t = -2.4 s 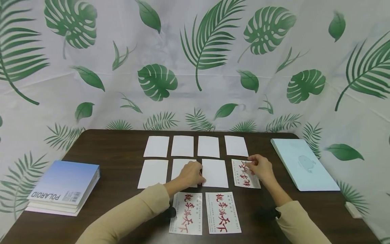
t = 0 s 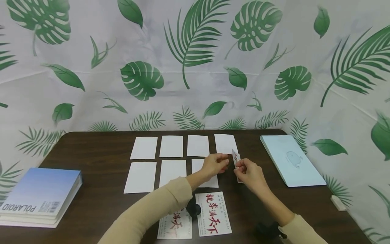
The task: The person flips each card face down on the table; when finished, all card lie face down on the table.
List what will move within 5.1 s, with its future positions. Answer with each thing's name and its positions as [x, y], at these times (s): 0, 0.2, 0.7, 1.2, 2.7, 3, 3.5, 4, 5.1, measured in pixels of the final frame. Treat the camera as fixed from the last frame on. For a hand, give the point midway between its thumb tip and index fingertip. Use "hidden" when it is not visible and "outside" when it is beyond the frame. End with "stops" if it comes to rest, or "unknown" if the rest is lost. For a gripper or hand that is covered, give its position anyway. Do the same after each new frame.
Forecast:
white card with red calligraphy on one side: [175, 218] [175, 218] [175, 218] [175, 218] [175, 218] [173, 213] [170, 211] [172, 209] [168, 207]
left hand: [230, 158] [230, 163] [226, 167] [226, 174] [165, 196] [163, 198] [162, 194] [167, 189] [158, 201]
right hand: [238, 168] [248, 163] [250, 166] [248, 174] [190, 196] [188, 197] [182, 195] [166, 207] [184, 206]

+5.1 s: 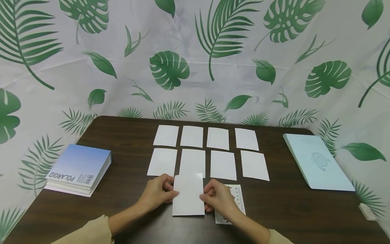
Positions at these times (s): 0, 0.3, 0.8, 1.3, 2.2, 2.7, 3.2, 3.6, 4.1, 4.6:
white card with red calligraphy on one side: [230, 204] [230, 204] [230, 204] [230, 204] [227, 201] [227, 200] [226, 200] [227, 197] [225, 184] hidden
left hand: [179, 188] [177, 191] [177, 190] [177, 190] [217, 185] [217, 184] [220, 182] [224, 187] [216, 186] unknown
right hand: [203, 195] [202, 201] [211, 193] [238, 187] [239, 188] [231, 192] [218, 200] [225, 195] [237, 186] unknown

